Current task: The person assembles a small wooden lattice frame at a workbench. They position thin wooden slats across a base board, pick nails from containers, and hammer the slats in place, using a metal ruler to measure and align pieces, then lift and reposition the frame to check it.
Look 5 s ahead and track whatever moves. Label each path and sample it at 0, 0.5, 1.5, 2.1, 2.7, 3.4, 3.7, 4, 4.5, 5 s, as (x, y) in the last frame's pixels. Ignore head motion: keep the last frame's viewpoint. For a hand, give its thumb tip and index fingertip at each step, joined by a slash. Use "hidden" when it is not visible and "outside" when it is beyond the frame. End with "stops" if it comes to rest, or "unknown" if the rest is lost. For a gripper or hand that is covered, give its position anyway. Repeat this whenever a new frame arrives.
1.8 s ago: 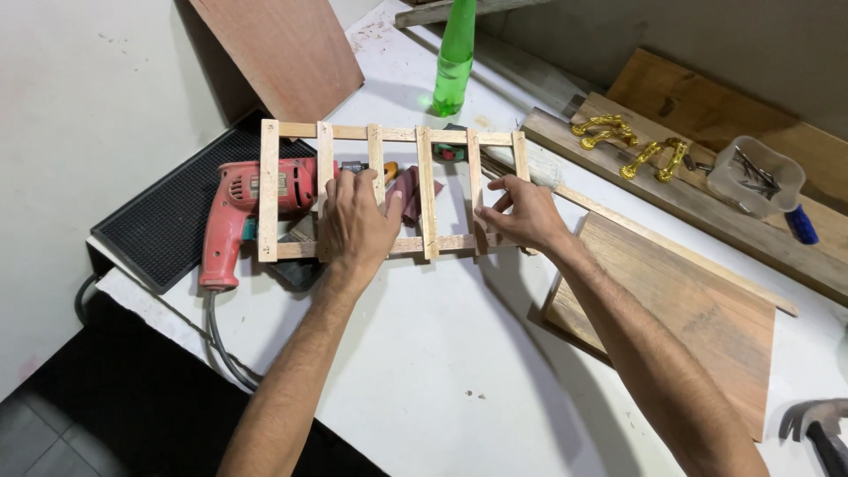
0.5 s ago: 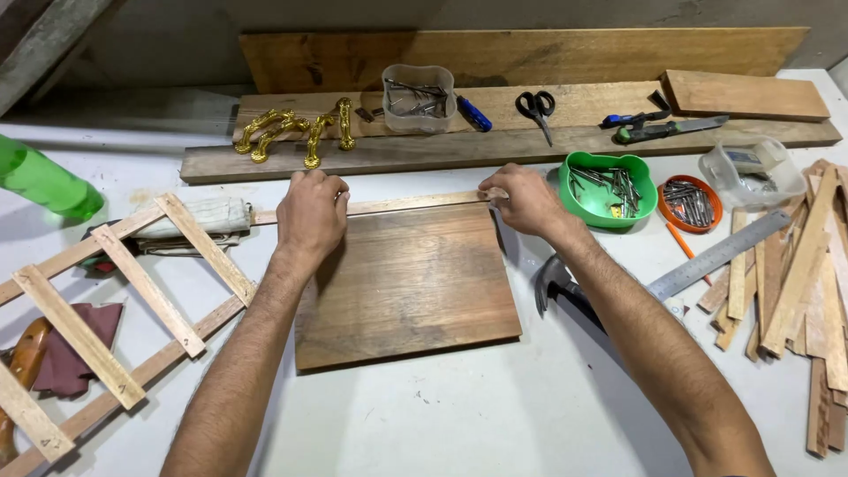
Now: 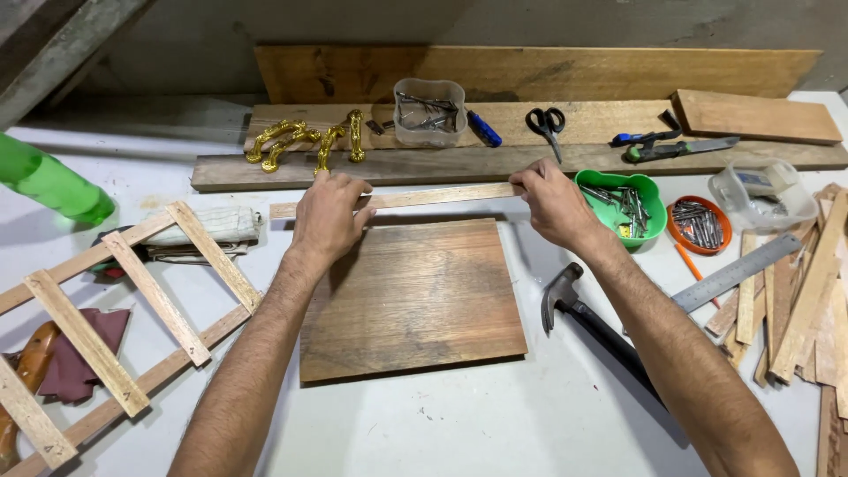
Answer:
long thin wooden slat: (413, 199) (412, 204) (405, 305) (412, 289) (428, 282) (695, 331) (748, 368) (749, 373) (735, 350) (735, 350)
dark wooden base board: (411, 297) (411, 297) (411, 297) (411, 297) (411, 297) (411, 297) (411, 297) (411, 297) (411, 297) (392, 302)
left hand: (375, 212)/(364, 193) (368, 218)/(346, 219) (376, 336)/(362, 314) (375, 315)/(363, 303) (388, 304)/(375, 289) (684, 332)/(691, 322) (752, 367)/(766, 358) (750, 382)/(767, 349) (645, 318)/(651, 282) (367, 325)/(344, 292)
right hand: (527, 195)/(515, 181) (594, 203)/(578, 187) (474, 296)/(474, 287) (459, 303)/(455, 291) (474, 304)/(473, 288) (744, 373)/(748, 344) (803, 410)/(811, 384) (812, 402)/(818, 385) (689, 336)/(684, 316) (475, 321)/(494, 270)

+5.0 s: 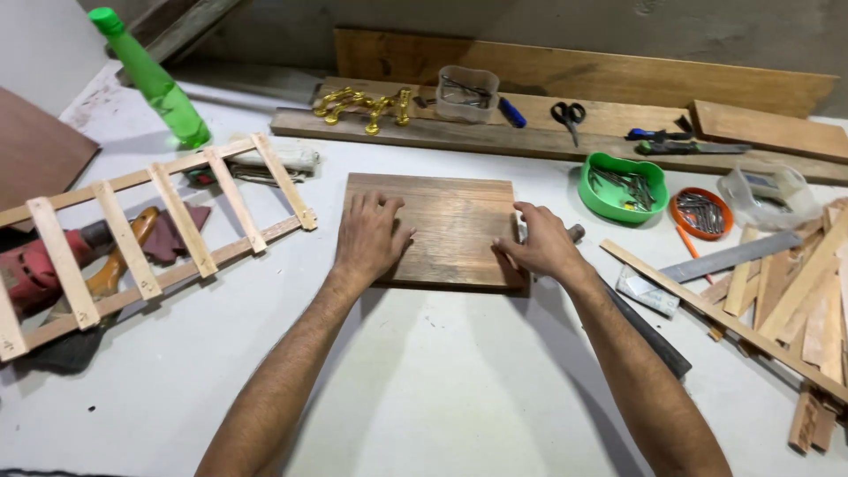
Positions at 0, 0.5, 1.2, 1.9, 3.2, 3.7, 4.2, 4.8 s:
long thin wooden slat: (722, 318) (722, 318) (722, 318) (722, 318) (629, 267) (528, 249) (518, 240) (525, 243)
dark wooden base board: (432, 229) (416, 229) (405, 234) (396, 238) stops
left hand: (413, 232)/(399, 204) (368, 242)/(329, 224) (362, 246)/(327, 220) (610, 249)/(607, 215) (586, 215)/(591, 196) (510, 228)/(511, 211) (506, 224)/(502, 214) (460, 225)/(451, 204)
right hand: (497, 243)/(518, 207) (474, 242)/(496, 230) (466, 247)/(490, 234) (656, 278)/(679, 253) (634, 267)/(641, 256) (520, 240)/(540, 228) (518, 222)/(524, 209) (475, 240)/(489, 228)

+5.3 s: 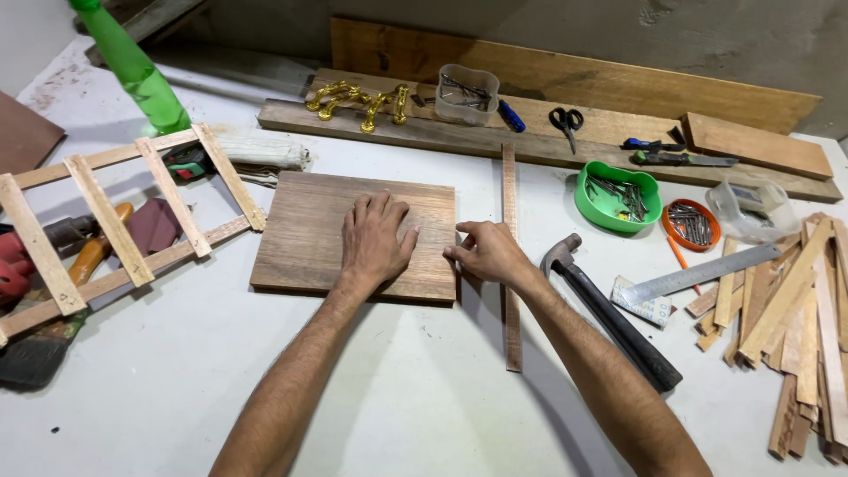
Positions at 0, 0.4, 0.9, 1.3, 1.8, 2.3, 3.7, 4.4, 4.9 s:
claw hammer with black handle: (610, 314) (610, 314) (614, 312) (706, 344) (731, 371) (740, 375) stops
piece of sandpaper with printed backing: (641, 302) (641, 302) (641, 302) (641, 302) (641, 302) (652, 332) (479, 227) (490, 268) (556, 279)
left hand: (415, 232)/(402, 207) (507, 244)/(500, 218) (571, 267)/(572, 255) (704, 297)/(709, 279) (711, 309)/(710, 293) (654, 322)/(656, 286) (479, 234)/(464, 217) (492, 274)/(484, 268) (580, 282)/(572, 274)
right hand: (450, 251)/(460, 232) (553, 258)/(563, 241) (604, 297)/(618, 289) (715, 327)/(733, 325) (739, 337)/(762, 338) (700, 339)/(707, 324) (523, 220)/(514, 226) (526, 276)/(511, 266) (600, 265)/(580, 258)

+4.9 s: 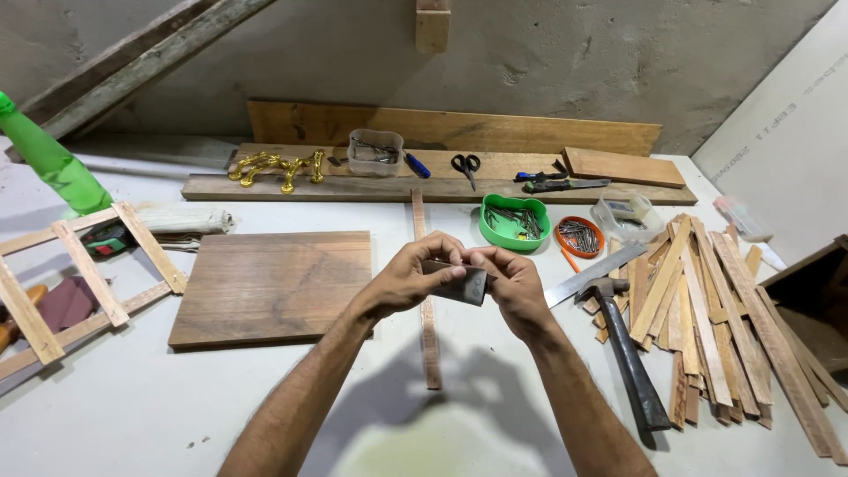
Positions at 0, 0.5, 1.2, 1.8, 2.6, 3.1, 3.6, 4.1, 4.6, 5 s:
long thin wooden slat: (425, 282) (425, 282) (425, 282) (425, 282) (425, 282) (429, 276) (431, 308) (433, 323) (434, 318) (436, 313)
piece of sandpaper with printed backing: (457, 282) (466, 269) (436, 265) (436, 265) (437, 281) (428, 234) (429, 262) (433, 258) (430, 233) (446, 231)
left hand: (462, 273)/(457, 268) (468, 255)/(463, 256) (439, 254)/(429, 244) (435, 273)/(432, 261) (412, 297)/(429, 281) (406, 245)/(425, 231) (427, 288)/(425, 261) (440, 303)/(426, 261) (439, 275)/(422, 227) (442, 279)/(422, 285)
right hand: (479, 258)/(465, 256) (492, 262)/(481, 249) (463, 258)/(466, 231) (459, 263)/(463, 240) (458, 286)/(445, 279) (456, 243)/(432, 224) (459, 273)/(435, 256) (463, 269)/(436, 251) (456, 242)/(436, 229) (470, 243)/(456, 229)

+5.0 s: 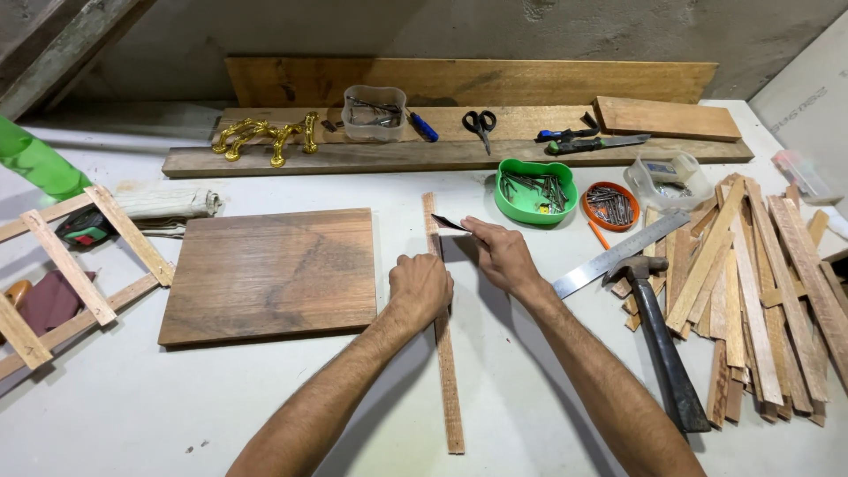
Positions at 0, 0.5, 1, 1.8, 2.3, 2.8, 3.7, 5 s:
long thin wooden slat: (441, 315) (446, 282) stops
piece of sandpaper with printed backing: (450, 225) (462, 225) (441, 282) (440, 214) (447, 293) (447, 214) (445, 244) (446, 202)
left hand: (448, 279)/(424, 286) (448, 244)/(431, 249) (420, 302)/(434, 279) (423, 229)/(432, 216) (418, 318)/(441, 291) (429, 232)/(438, 215) (430, 271)/(441, 243) (427, 228)/(441, 207)
right hand: (479, 238)/(463, 222) (488, 241)/(475, 222) (470, 300)/(446, 277) (474, 222)/(443, 209) (489, 314)/(450, 291) (476, 228)/(449, 214) (470, 266)/(450, 241) (471, 221)/(450, 202)

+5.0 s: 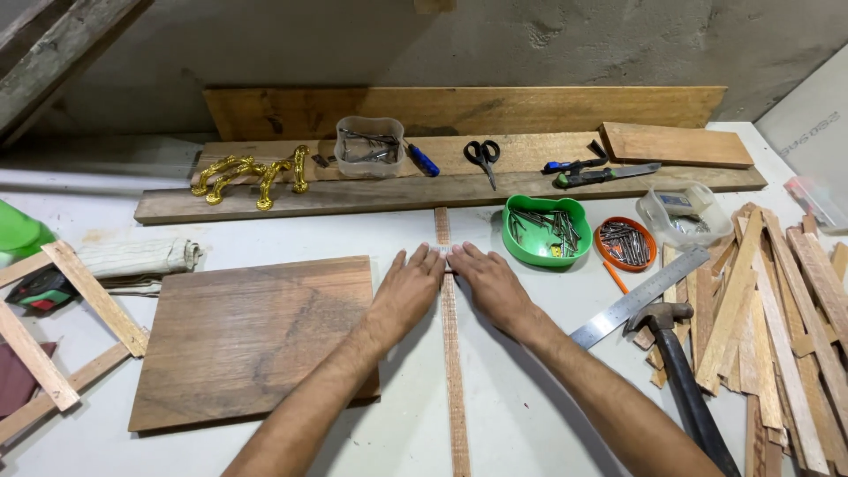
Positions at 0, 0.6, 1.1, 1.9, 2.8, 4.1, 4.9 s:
long thin wooden slat: (450, 338) (450, 338) (450, 338) (450, 338) (450, 338) (427, 324) (270, 340)
piece of sandpaper with printed backing: (447, 258) (472, 229) (552, 268) (652, 336) (713, 363) (713, 363) hidden
left hand: (424, 281)/(440, 257) (458, 252)/(467, 226) (542, 269)/(548, 250) (651, 342)/(636, 326) (597, 312)/(586, 285) (374, 294)/(359, 276) (133, 370)/(87, 359)
right hand: (473, 276)/(450, 254) (513, 245)/(486, 227) (591, 282)/(587, 249) (720, 350)/(721, 341) (662, 309)/(682, 280) (429, 323)/(424, 331) (262, 353)/(263, 336)

